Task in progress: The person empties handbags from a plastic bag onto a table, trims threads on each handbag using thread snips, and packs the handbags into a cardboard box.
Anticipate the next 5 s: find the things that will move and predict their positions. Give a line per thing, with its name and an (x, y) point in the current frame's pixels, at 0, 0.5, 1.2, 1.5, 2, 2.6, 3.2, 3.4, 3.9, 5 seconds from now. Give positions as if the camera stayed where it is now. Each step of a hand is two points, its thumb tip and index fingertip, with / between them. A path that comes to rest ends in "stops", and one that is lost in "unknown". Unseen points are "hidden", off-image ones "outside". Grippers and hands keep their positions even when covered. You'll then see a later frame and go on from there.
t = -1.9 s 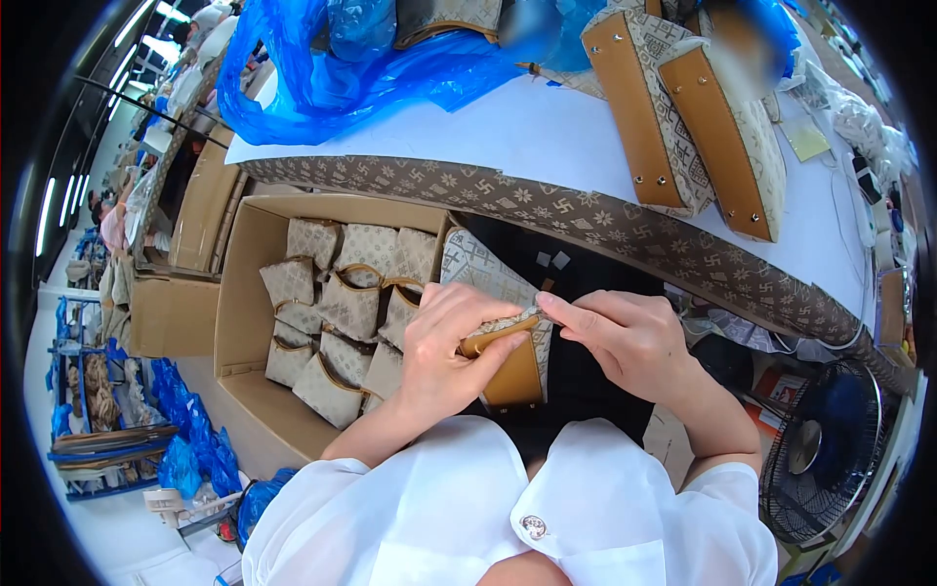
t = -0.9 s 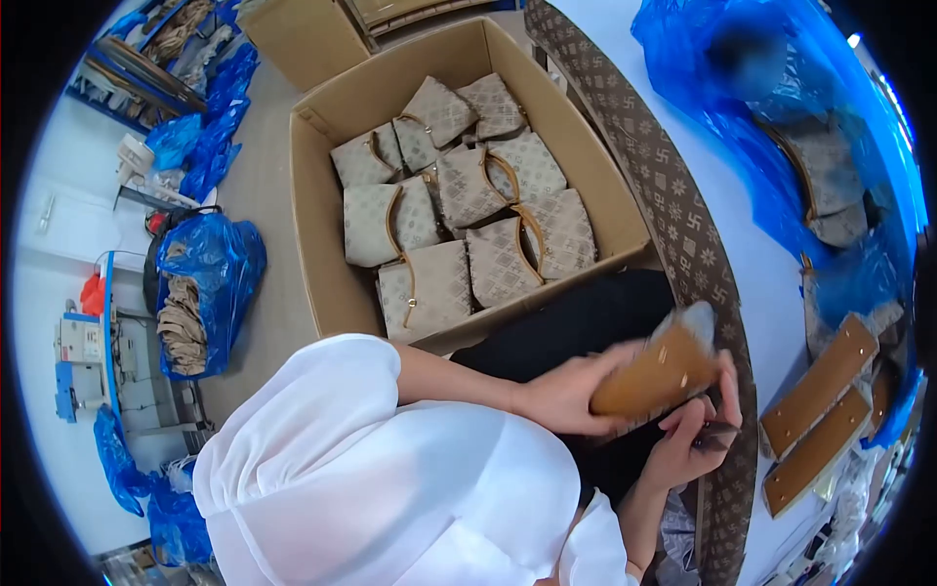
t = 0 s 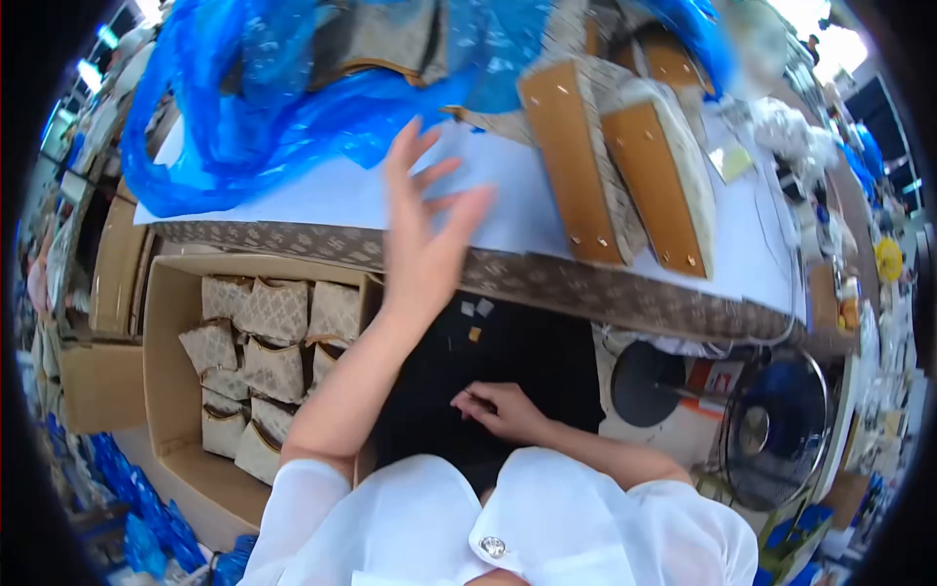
beige patterned handbag with tan trim: (581, 158) (405, 193) (429, 381) (439, 408) (432, 408) (424, 407) (424, 401) (425, 413) (430, 436) (441, 459)
small metal thread snips: (480, 403) (482, 392) (486, 367) (484, 363) (459, 379) (467, 384) (479, 377) (487, 372) hidden hidden
left hand: (473, 191)/(409, 132) (343, 213)/(348, 170) (413, 400)/(408, 366) (438, 388)/(432, 375) (438, 393)/(433, 388) (422, 385)/(425, 373) (426, 388)/(432, 363) (435, 409)/(445, 362) (447, 369)/(466, 362) (489, 393)/(485, 391)
right hand: (461, 409)/(455, 407) (584, 372)/(574, 371) (460, 401)/(447, 378) (483, 373)/(490, 342) (463, 386)/(468, 367) (464, 391)/(476, 363) (461, 393)/(479, 358) (460, 377)/(480, 338) (494, 405)/(491, 387) (511, 394)/(513, 393)

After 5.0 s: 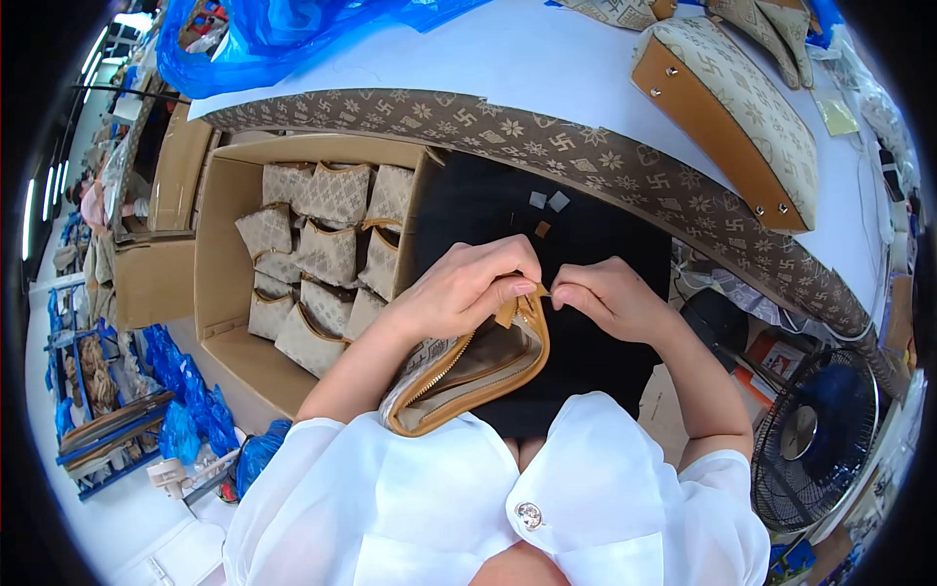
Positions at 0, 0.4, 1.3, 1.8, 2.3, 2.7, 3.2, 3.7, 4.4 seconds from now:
beige patterned handbag with tan trim: (466, 359) (475, 364) (490, 376) (487, 370) (493, 375) (486, 373) (489, 377) (492, 338) (238, 294)
small metal thread snips: hidden hidden (567, 304) (575, 273) (584, 314) (573, 330) (548, 304) (550, 294) hidden
left hand: (530, 286)/(526, 283) (538, 286)/(529, 280) (548, 295)/(534, 282) (543, 282)/(529, 274) (529, 305)/(514, 299) (528, 315)/(514, 307) (529, 315)/(516, 306) (418, 336)/(445, 291) (249, 315)/(263, 314)
right hand: (559, 296)/(562, 297) (563, 309)/(575, 296) (568, 315)/(597, 302) (583, 297)/(594, 278) (548, 342)/(555, 316) (550, 344)/(552, 314) (569, 319)/(559, 280) (506, 319)/(512, 261) (518, 221)/(516, 220)

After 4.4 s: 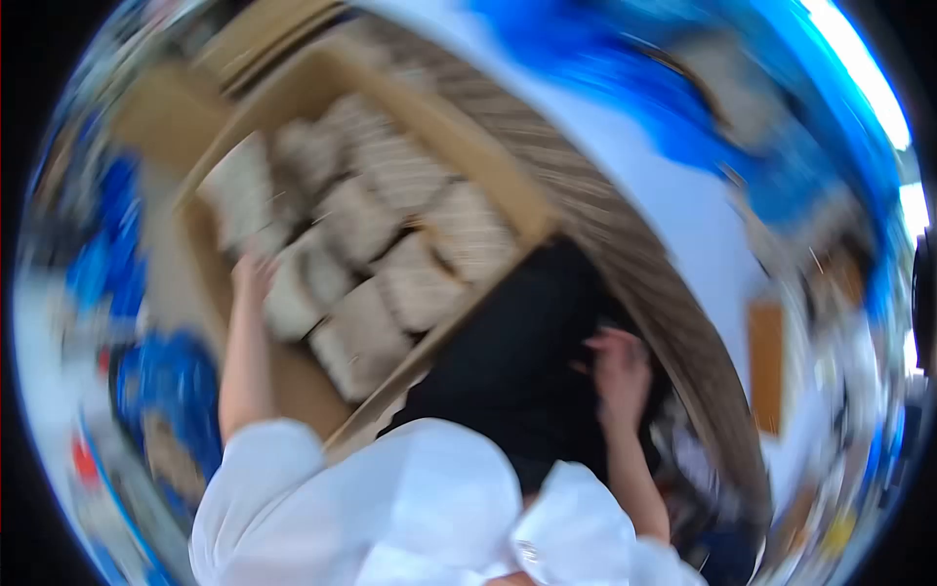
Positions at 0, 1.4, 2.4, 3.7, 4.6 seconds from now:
beige patterned handbag with tan trim: (242, 193) (254, 224) stops
cream patterned handbag with tan trim: (776, 359) (716, 330) (267, 167) (286, 177) (286, 177)
small metal thread snips: hidden (572, 403) (568, 365) hidden (561, 366)
left hand: (255, 232)/(264, 238) (657, 284)/(662, 252) (278, 188)/(266, 173) (265, 199)/(248, 201) (277, 176)/(261, 169)
right hand: (613, 343)/(604, 337) (557, 398)/(550, 397) (550, 369)/(551, 379) (558, 371)/(565, 371) (542, 365)/(540, 385)

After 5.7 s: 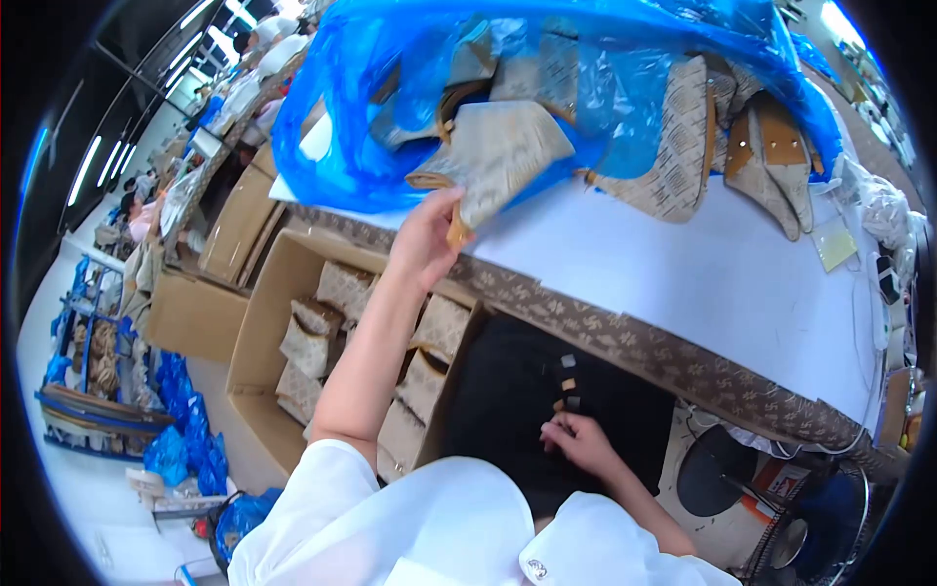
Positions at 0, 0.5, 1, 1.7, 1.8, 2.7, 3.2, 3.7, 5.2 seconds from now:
beige patterned handbag with tan trim: (495, 158) (487, 231) (476, 248) (485, 290) (460, 319) (322, 282) (332, 277) hidden (337, 294)
beige patterned handbag with tan trim: (539, 76) (539, 76) (539, 76) (539, 76) (539, 76) (539, 76) (539, 76) (539, 76) (497, 394)
small metal thread snips: (564, 426) (594, 414) (595, 405) (597, 407) (595, 405) (569, 382) (571, 374) (571, 377) hidden
left hand: (460, 184)/(467, 190) (464, 271)/(459, 267) (458, 292)/(450, 284) (449, 318)/(441, 306) (428, 339)/(422, 322) (391, 291)/(375, 272) (347, 291)/(327, 300) (378, 283)/(369, 272) (420, 420)/(434, 404)
right hand: (545, 428)/(544, 439) (575, 417)/(569, 429) (581, 404)/(571, 419) (575, 406)/(569, 420) (579, 402)/(573, 415) (555, 384)/(554, 397) (559, 377)/(557, 390) (556, 376)/(554, 390) (614, 446)/(621, 452)

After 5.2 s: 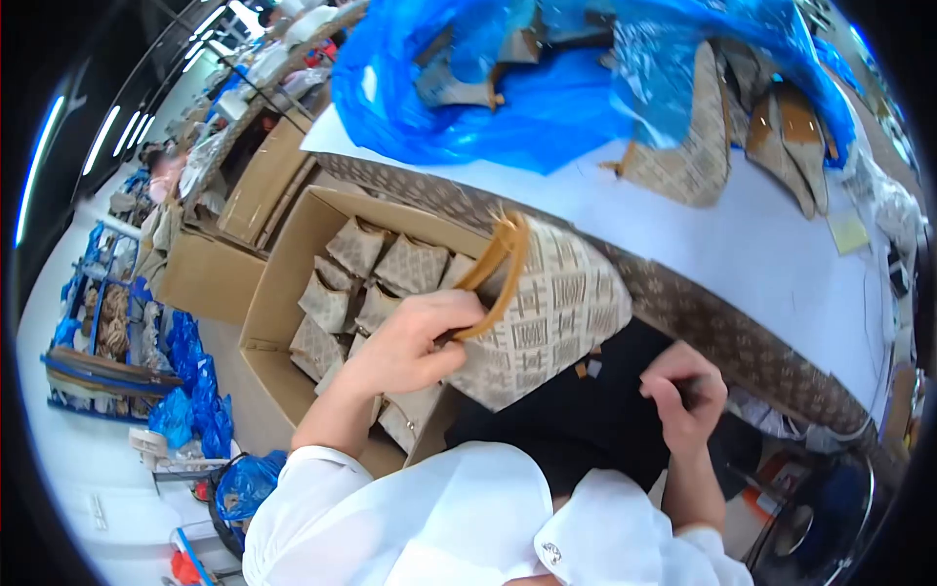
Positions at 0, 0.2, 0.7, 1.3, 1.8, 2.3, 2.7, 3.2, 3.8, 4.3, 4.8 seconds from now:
beige patterned handbag with tan trim: (539, 311) (533, 373) (541, 364) (535, 353) (531, 358) (526, 354) (537, 351) (559, 348) (569, 356) (563, 352) (572, 354)
small metal thread snips: hidden (611, 360) (629, 364) (619, 412) (607, 421) (627, 418) (629, 408) (648, 385) (655, 394) (662, 389) (621, 370)
left hand: (456, 341)/(472, 324) (481, 389)/(505, 381) (531, 375)/(531, 360) (552, 390)/(558, 385) (552, 402)/(553, 403) (573, 396)/(578, 382) (595, 389)/(597, 377) (606, 374)/(613, 341) (603, 370)/(616, 336) (587, 350)/(571, 301) (602, 349)/(592, 308)
right hand: (647, 377)/(654, 384) (583, 357)/(603, 355) (596, 356)/(596, 362) (610, 396)/(606, 378) (599, 394)/(598, 383) (590, 407)/(592, 392) (601, 387)/(603, 377) (629, 369)/(629, 353) (634, 382)/(638, 356) (644, 378)/(653, 351) (613, 382)/(640, 375)

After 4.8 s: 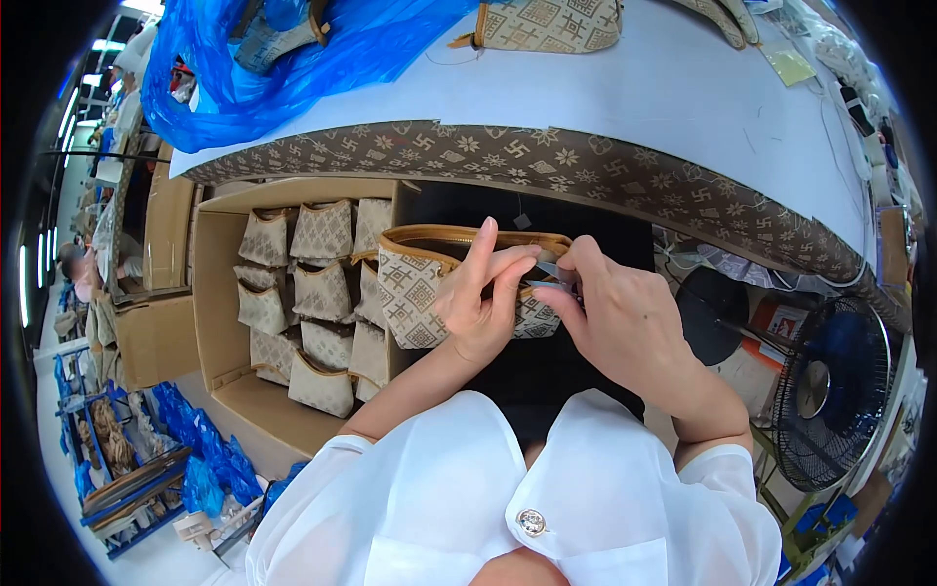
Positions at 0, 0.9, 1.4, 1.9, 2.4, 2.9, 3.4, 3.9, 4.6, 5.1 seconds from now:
beige patterned handbag with tan trim: (468, 286) (400, 332) (256, 362) (299, 344) (295, 288) (304, 290) (294, 299) stops
beige patterned handbag with tan trim: (549, 23) (549, 23) (549, 23) (549, 23) (549, 23) (549, 23) outside (293, 119) (409, 269) (406, 256)
small metal thread snips: (550, 277) (615, 220) (495, 242) (518, 251) (533, 250) (523, 247) (546, 281) (615, 269) (473, 247) (458, 225)
left hand: (519, 256)/(483, 212) (398, 307)/(389, 274) (265, 395)/(266, 387) (308, 352)/(313, 346) (333, 288)/(312, 274) (337, 287)/(329, 274) (512, 31)/(493, 14) (154, 179)/(182, 137) (403, 256)/(412, 241) (427, 246)/(428, 232)
right hand: (546, 295)/(578, 276) (571, 241)/(573, 198) (471, 255)/(465, 238) (494, 262)/(491, 254) (510, 262)/(506, 256) (501, 258)/(500, 253) (526, 284)/(519, 284) (608, 263)/(577, 280) (461, 263)/(471, 233) (455, 240)/(482, 225)

